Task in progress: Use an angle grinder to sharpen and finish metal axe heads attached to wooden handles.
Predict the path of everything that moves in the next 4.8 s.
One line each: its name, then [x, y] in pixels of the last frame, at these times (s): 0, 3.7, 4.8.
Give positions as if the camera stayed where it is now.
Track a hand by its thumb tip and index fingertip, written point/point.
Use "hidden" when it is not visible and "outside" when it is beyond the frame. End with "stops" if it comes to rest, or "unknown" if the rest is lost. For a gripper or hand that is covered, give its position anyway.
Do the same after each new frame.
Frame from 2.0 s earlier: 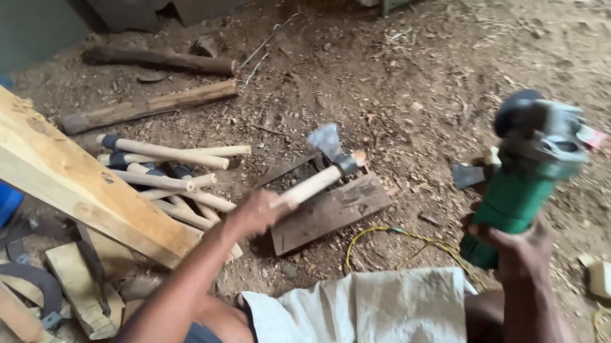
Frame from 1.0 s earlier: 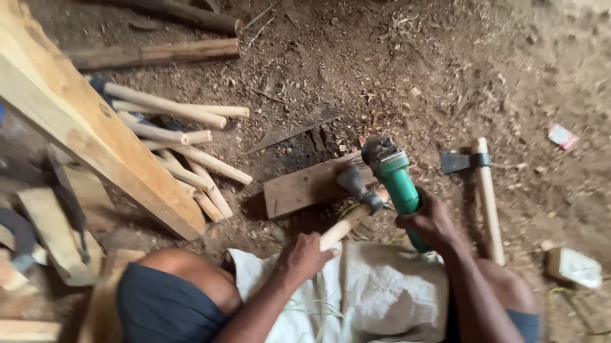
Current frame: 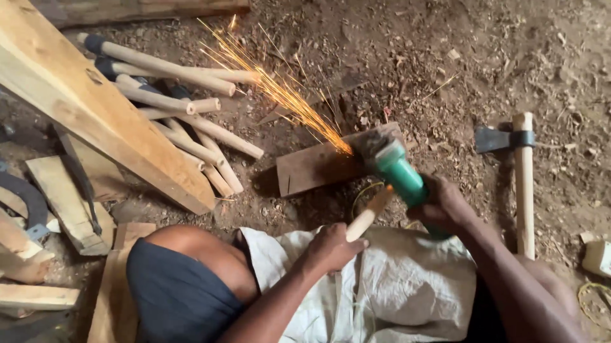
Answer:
green angle grinder: [401, 177] [373, 172] [421, 172]
axe with wooden handle: [363, 221] [350, 221] [378, 223]
left hand: [366, 242]/[352, 241] [360, 253]/[360, 244] [369, 245]/[359, 241]
right hand: [412, 199]/[411, 175] [430, 202]/[442, 199] [423, 206]/[424, 190]

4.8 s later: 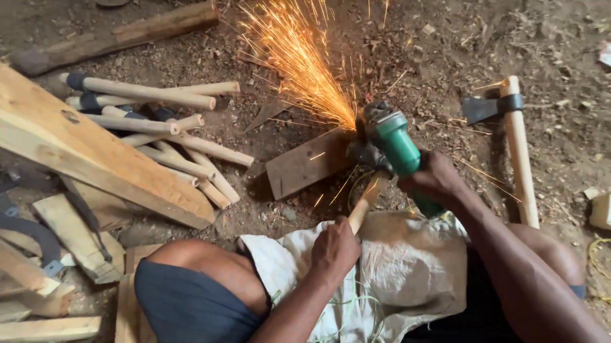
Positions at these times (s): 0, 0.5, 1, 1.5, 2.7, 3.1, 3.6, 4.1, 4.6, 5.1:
green angle grinder: [399, 151] [389, 163] [394, 160] [400, 163] [393, 163] [401, 158] [400, 160] [396, 160] [394, 161] [392, 164]
right hand: [404, 186]/[407, 168] [403, 202]/[403, 171] [405, 197]/[404, 170] [416, 205]/[414, 161] [408, 206]/[407, 177] [414, 201]/[420, 172] [411, 205]/[411, 166] [407, 195]/[409, 173] [405, 191]/[403, 170] [404, 202]/[400, 177]

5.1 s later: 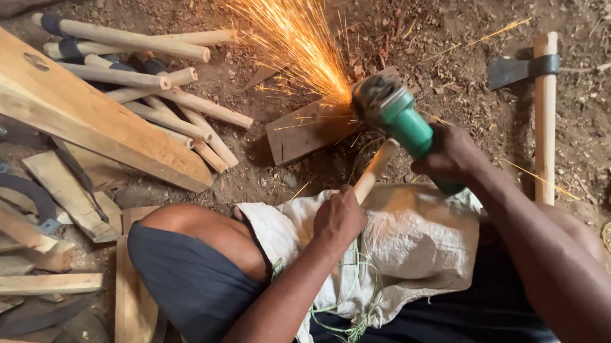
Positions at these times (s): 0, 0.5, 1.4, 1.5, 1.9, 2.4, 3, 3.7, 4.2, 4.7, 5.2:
green angle grinder: [408, 128] [412, 121] [401, 132] [407, 116] [411, 114] [409, 120] [399, 120] [408, 109] [400, 125] [407, 111] [487, 91]
axe with wooden handle: [365, 185] [365, 184] [362, 188] [364, 184] [363, 184] [361, 183] [361, 182] [364, 182] [363, 184] [364, 184] [359, 170]
right hand: [419, 170]/[416, 142] [421, 160]/[426, 135] [416, 170]/[407, 140] [416, 162]/[416, 139] [417, 161]/[419, 136] [419, 160]/[427, 136] [414, 162]/[416, 128] [417, 154]/[425, 130] [414, 168]/[414, 136] [414, 149]/[421, 126] [457, 137]/[468, 117]

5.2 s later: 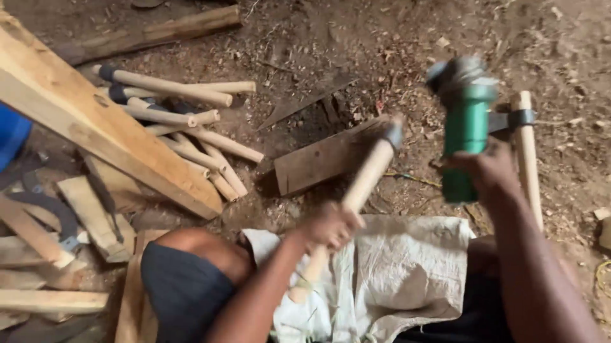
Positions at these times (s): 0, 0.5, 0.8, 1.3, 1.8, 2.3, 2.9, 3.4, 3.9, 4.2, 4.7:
green angle grinder: [464, 129] [429, 141] [415, 146] [435, 142] [435, 145] [441, 146] [410, 148] [394, 149] [381, 155] [391, 151] [378, 151]
axe with wooden handle: [359, 191] [281, 142] [275, 129] [269, 160] [269, 160] [269, 160] [287, 148] [287, 148] [291, 146] stops
green twine: [320, 295] [264, 256] [299, 228] [251, 245] [255, 257] [257, 264] stops
left hand: [357, 221]/[356, 224] [257, 170]/[258, 159] [254, 146]/[254, 139] [293, 199]/[312, 184] unknown
right hand: [442, 165]/[452, 150] [428, 179]/[437, 157] [410, 182]/[421, 154] [424, 174]/[435, 150] [424, 186]/[437, 162] [429, 185]/[440, 161] [405, 182]/[426, 132] [389, 182]/[404, 137] [378, 184]/[389, 146] [384, 179]/[392, 145] [374, 183]/[382, 148]

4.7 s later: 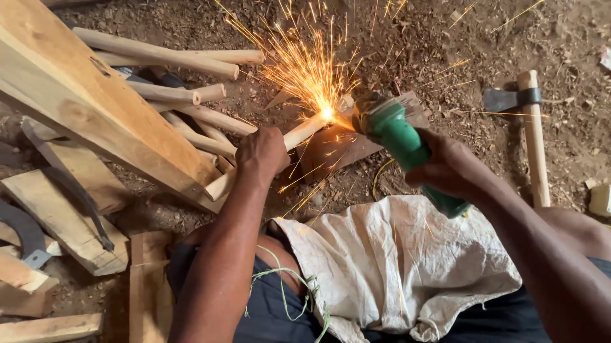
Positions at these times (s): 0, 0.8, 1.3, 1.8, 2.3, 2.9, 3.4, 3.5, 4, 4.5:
green angle grinder: [405, 146] [407, 145] [416, 139] [420, 138] [407, 152] [416, 148] [410, 149] [412, 147] [405, 149] [412, 143]
axe with wooden handle: [291, 139] [288, 139] [287, 144] [287, 145] [287, 145] [286, 146] [285, 147] [284, 148] [284, 149] [281, 153]
left hand: [275, 155]/[273, 151] [271, 157]/[269, 152] [271, 160]/[270, 154] [269, 160]/[268, 156] [269, 158]/[268, 155] [268, 159]/[266, 152] [266, 161]/[267, 157] [265, 162]/[268, 157] [265, 162]/[268, 158] [262, 166]/[267, 161]
right hand: [405, 181]/[406, 142] [412, 180]/[414, 137] [416, 172]/[417, 134] [421, 174]/[421, 139] [413, 183]/[411, 143] [414, 181]/[414, 139] [411, 186]/[409, 144] [414, 182]/[413, 143] [410, 183]/[407, 147] [415, 173]/[412, 140]

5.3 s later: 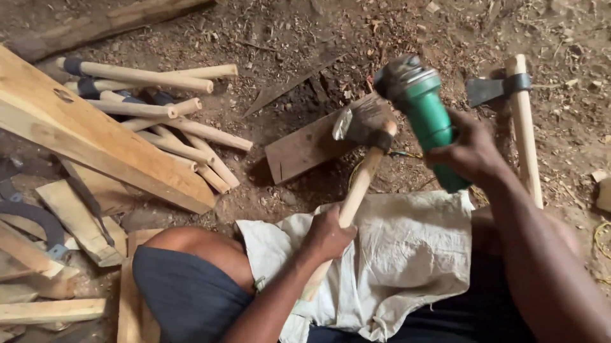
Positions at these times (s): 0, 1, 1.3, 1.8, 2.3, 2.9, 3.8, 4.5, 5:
green angle grinder: [428, 119] [395, 145] [399, 138] [393, 149] [391, 150] [385, 157] [390, 143] [432, 126] [380, 149]
axe with wooden handle: [356, 191] [355, 212] [357, 213] [356, 215] [354, 217] [353, 214] [353, 218] [267, 144] [263, 148]
left hand: [354, 225]/[346, 217] [352, 235]/[345, 220] [352, 236]/[346, 221] [353, 238]/[343, 224] [352, 237]/[343, 225] [350, 237]/[342, 224] [349, 240]/[342, 225] [235, 166]/[238, 163] [239, 157]/[241, 160]
right hand: [428, 159]/[438, 108] [412, 180]/[402, 130] [410, 176]/[404, 128] [405, 182]/[399, 132] [405, 182]/[398, 136] [402, 192]/[394, 142] [396, 178]/[391, 140] [428, 163]/[445, 114] [378, 184]/[390, 130]

